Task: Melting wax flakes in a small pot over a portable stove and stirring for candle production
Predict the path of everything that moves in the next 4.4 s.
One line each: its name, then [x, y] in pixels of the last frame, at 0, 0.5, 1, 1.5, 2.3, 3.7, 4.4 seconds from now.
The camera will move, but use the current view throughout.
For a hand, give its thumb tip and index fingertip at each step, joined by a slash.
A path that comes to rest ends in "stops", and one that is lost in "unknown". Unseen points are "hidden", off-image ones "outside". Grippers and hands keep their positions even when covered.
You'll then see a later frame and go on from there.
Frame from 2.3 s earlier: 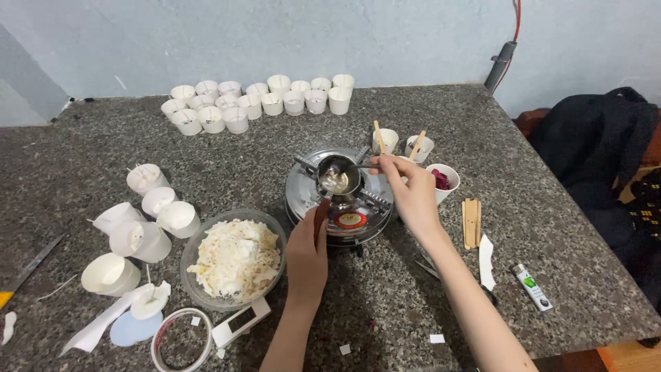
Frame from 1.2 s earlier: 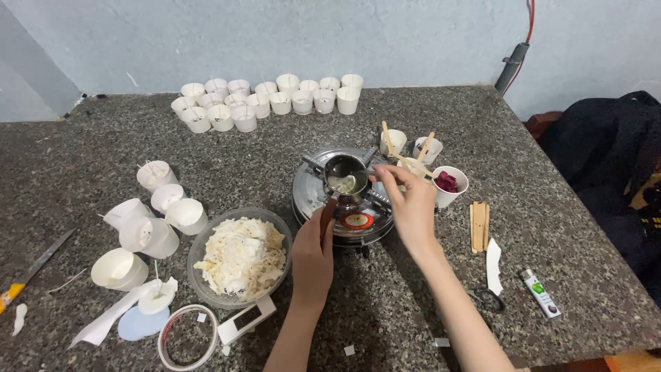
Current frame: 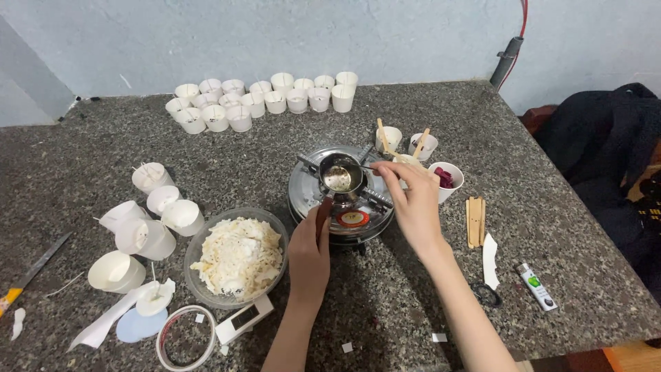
right hand: [382, 167]/[370, 168] [372, 177]/[368, 178] [369, 175]/[365, 176] [369, 176]/[366, 177] [364, 172]/[361, 173] [380, 173]/[367, 177] [391, 152]/[378, 163]

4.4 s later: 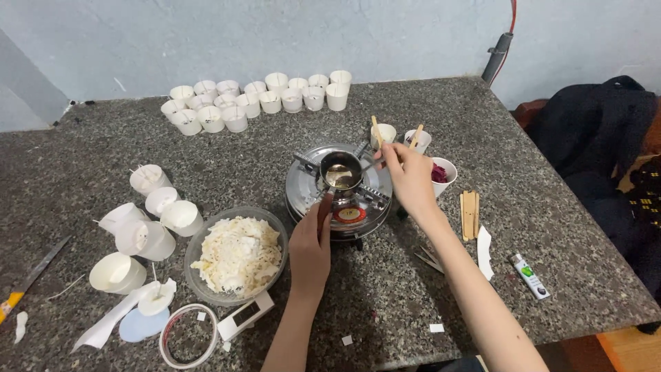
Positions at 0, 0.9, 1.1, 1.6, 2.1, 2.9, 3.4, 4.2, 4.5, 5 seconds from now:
metal spoon: [365, 168] [363, 174] [360, 175] [357, 180] stops
small dark fragrance oil bottle: hidden hidden hidden hidden [424, 207] [408, 152] [358, 144] [353, 146] [354, 145] [353, 151]
right hand: [385, 149]/[372, 160] [387, 153]/[374, 167] [374, 158]/[366, 168] [405, 196]/[396, 196] [430, 224]/[445, 214] [418, 146]/[393, 140] [348, 138]/[353, 138] [341, 146]/[348, 139] [342, 146]/[347, 141] [342, 150]/[348, 148]

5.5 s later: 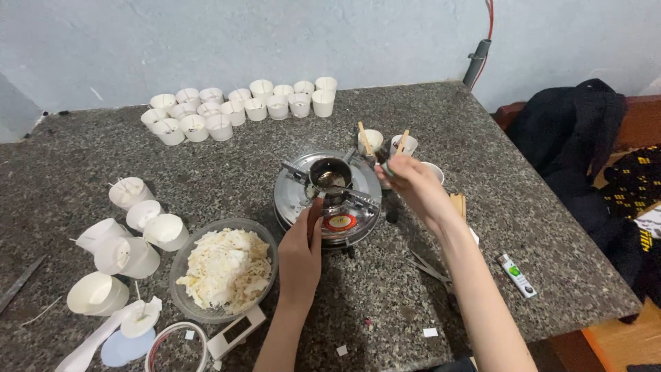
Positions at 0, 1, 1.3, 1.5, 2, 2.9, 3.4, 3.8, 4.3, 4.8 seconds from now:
metal spoon: [348, 191] [348, 191] [340, 173] [344, 170] [346, 173] [343, 172] [343, 172] [346, 168] [341, 168] [344, 176]
right hand: [391, 162]/[385, 161] [356, 208]/[363, 182] [354, 163]/[343, 167] [362, 157]/[355, 165] [363, 160]/[355, 165] [354, 158]/[347, 170] [355, 150]/[348, 164] [357, 150]/[351, 162] [350, 151]/[345, 161] [354, 158]/[349, 171]

